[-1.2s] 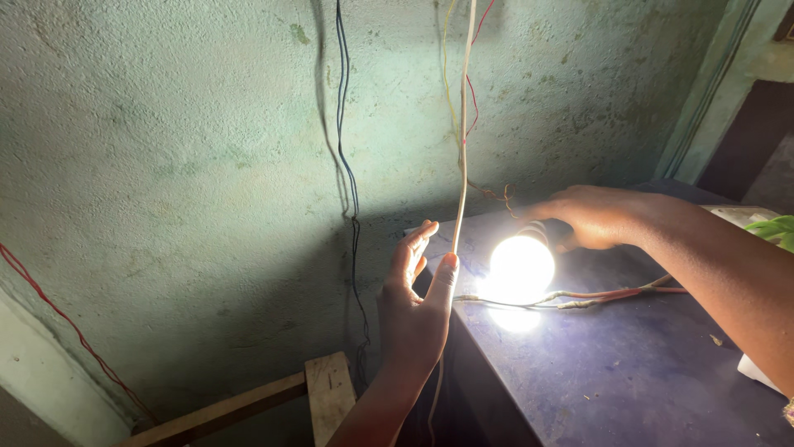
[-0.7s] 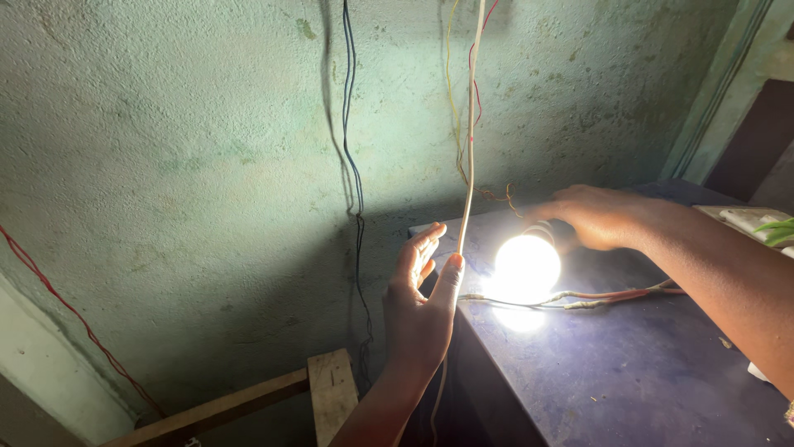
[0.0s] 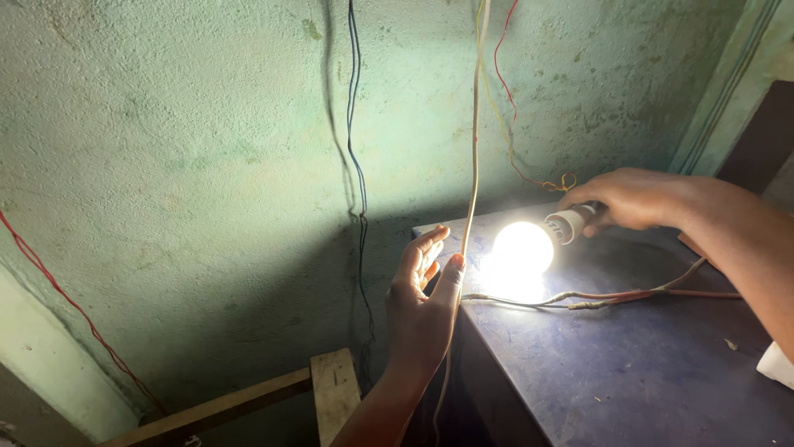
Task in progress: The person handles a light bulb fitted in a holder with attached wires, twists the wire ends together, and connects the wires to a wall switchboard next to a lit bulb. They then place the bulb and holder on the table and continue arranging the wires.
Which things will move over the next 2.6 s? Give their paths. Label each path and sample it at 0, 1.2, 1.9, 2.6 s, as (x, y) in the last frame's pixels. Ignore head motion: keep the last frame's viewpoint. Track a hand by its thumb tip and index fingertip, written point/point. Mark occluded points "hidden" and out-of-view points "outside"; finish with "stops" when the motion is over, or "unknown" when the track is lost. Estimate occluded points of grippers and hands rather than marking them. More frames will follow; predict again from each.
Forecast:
right hand: (583, 231)/(561, 208) (574, 247)/(549, 221) (578, 260)/(557, 240) (585, 265)/(546, 232)

